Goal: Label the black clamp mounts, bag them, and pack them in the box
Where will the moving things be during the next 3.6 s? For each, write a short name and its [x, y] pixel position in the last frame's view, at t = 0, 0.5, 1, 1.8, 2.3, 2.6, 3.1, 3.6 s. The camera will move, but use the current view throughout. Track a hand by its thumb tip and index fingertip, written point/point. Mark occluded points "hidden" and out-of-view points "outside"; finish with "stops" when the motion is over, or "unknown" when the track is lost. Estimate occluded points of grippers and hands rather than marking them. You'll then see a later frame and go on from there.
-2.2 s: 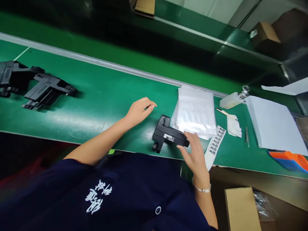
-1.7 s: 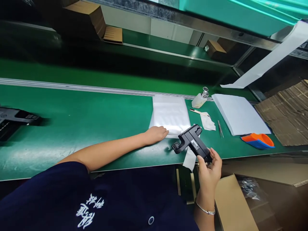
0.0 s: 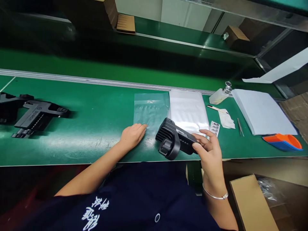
black clamp mount: [175, 138] [170, 142] [192, 153] [176, 143] [172, 138] [170, 136] [167, 133] [151, 127]
clear plastic bag: [150, 113] [150, 111] [150, 111] [149, 111] [148, 111] [148, 112] [143, 116] [168, 142]
left hand: [144, 129]/[146, 127] [151, 132]/[149, 135] [151, 127]/[152, 130] [150, 129]/[150, 130] [152, 129]/[152, 131] [153, 129]/[154, 130] [150, 135]/[150, 138] [177, 156]/[187, 148]
right hand: [192, 142]/[199, 132] [189, 142]/[196, 135] [210, 152]/[211, 142] [195, 144]/[205, 138] unknown

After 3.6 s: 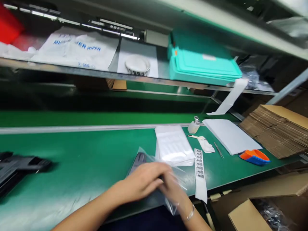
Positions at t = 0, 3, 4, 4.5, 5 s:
black clamp mount: [17, 169] [128, 154] [143, 171] [148, 173] [147, 175]
left hand: [165, 187]/[173, 176] [135, 157]/[139, 151] [138, 159]/[141, 163] [144, 188]/[145, 173] [138, 187]/[140, 165]
right hand: [152, 179]/[151, 173] [164, 177]/[164, 157] [166, 170]/[164, 165] [171, 169]/[171, 162] [172, 174]/[168, 173]

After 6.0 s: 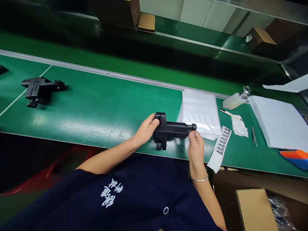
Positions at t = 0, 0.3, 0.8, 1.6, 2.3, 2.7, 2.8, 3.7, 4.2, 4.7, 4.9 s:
black clamp mount: [170, 130] [172, 129] [168, 122] [181, 134] [178, 135] [173, 130] [167, 133] [154, 121] stops
small barcode label: hidden hidden hidden hidden hidden hidden hidden hidden [221, 159] [221, 158] [229, 162]
left hand: [159, 120]/[163, 118] [160, 120]/[163, 115] [153, 106]/[158, 114] [175, 133]/[177, 112] [161, 137]/[168, 116] [160, 117]/[167, 125] [162, 116]/[169, 124] [183, 128]/[182, 122] [222, 161]/[220, 158] [222, 158]/[218, 155] [220, 159]/[220, 154]
right hand: [190, 131]/[186, 132] [191, 130]/[188, 130] [184, 139]/[182, 129] [190, 130]/[182, 127] [195, 141]/[191, 130] [182, 135]/[186, 130] [171, 140]/[178, 131] [223, 166]/[224, 164] [227, 167]/[226, 162] [226, 162]/[224, 160] [233, 167]/[229, 166]

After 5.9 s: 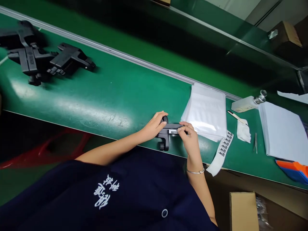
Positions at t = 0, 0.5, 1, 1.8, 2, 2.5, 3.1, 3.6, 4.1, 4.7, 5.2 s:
black clamp mount: [168, 131] [168, 132] [167, 131] [172, 133] [168, 130] [192, 135] [222, 144] [218, 143] [212, 139] [235, 151] [232, 150]
small barcode label: [174, 132] [172, 131] [172, 132] [171, 132] [171, 132] [196, 141] [229, 151] [219, 147] [215, 147] [239, 154] [236, 155]
left hand: [165, 122]/[169, 115] [165, 122]/[169, 115] [164, 122]/[168, 113] [171, 139]/[172, 137] [162, 139]/[166, 135] [179, 112]/[180, 113] [197, 129]/[196, 128] [220, 149]/[223, 126] [215, 144]/[220, 124] [197, 133]/[199, 132] [196, 123]/[194, 126]
right hand: [178, 129]/[177, 133] [177, 129]/[176, 133] [176, 129]/[176, 133] [181, 134]/[182, 126] [180, 134]/[182, 125] [202, 149]/[214, 142] [232, 165]/[256, 166] [225, 162]/[241, 161] [219, 157]/[235, 156] [240, 167]/[260, 170] [238, 167]/[258, 169]

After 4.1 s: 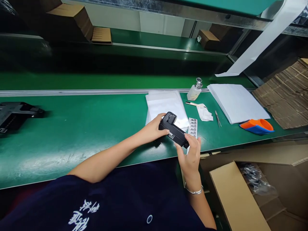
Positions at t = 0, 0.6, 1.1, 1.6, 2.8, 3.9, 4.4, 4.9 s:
black clamp mount: [172, 130] [195, 132] [194, 132] [187, 131] [143, 141] [147, 134] [141, 136] [146, 136]
small barcode label: [171, 136] [196, 133] [195, 134] [188, 134] hidden [150, 129] [143, 131] [153, 131]
clear plastic bag: hidden [166, 111] [165, 111] [147, 101] [111, 121] [114, 120] [114, 119] [116, 119]
left hand: [171, 134]/[171, 115] [164, 130]/[167, 129] [159, 122]/[160, 125] [124, 104]/[126, 105] [132, 150]/[139, 143] [121, 139]/[122, 139] [121, 137]/[122, 140] [119, 132]/[120, 130]
right hand: [178, 143]/[184, 136] [200, 143]/[215, 138] [199, 144]/[214, 139] [193, 144]/[207, 138] [149, 148]/[153, 138] [158, 137]/[168, 125] [152, 135]/[161, 127] [158, 137]/[167, 128]

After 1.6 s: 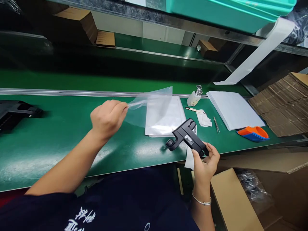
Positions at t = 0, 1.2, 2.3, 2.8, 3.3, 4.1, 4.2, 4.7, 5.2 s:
black clamp mount: [188, 137] [143, 145] [149, 138] [142, 140] [147, 141] [157, 155] [145, 153] [142, 132] [129, 134]
small barcode label: [189, 139] hidden [152, 133] [145, 135] [154, 135] [153, 146] [152, 147] [141, 139] [130, 132]
clear plastic bag: [150, 106] [112, 124] [115, 123] [115, 122] [117, 122] [115, 125] [113, 126] [113, 121] [121, 140]
left hand: [128, 108]/[129, 109] [132, 154]/[139, 147] [120, 142]/[122, 142] [121, 141]/[121, 143] [119, 136]/[120, 133] [123, 135]/[122, 138] [121, 135]/[121, 138] [127, 140]/[133, 133] [150, 165]/[162, 160]
right hand: [194, 150]/[207, 144] [149, 152]/[154, 143] [160, 141]/[170, 130] [154, 140]/[163, 131] [160, 142]/[168, 133] [160, 146]/[161, 137] [155, 147]/[160, 138] [147, 137]/[153, 133] [136, 138]/[139, 132]

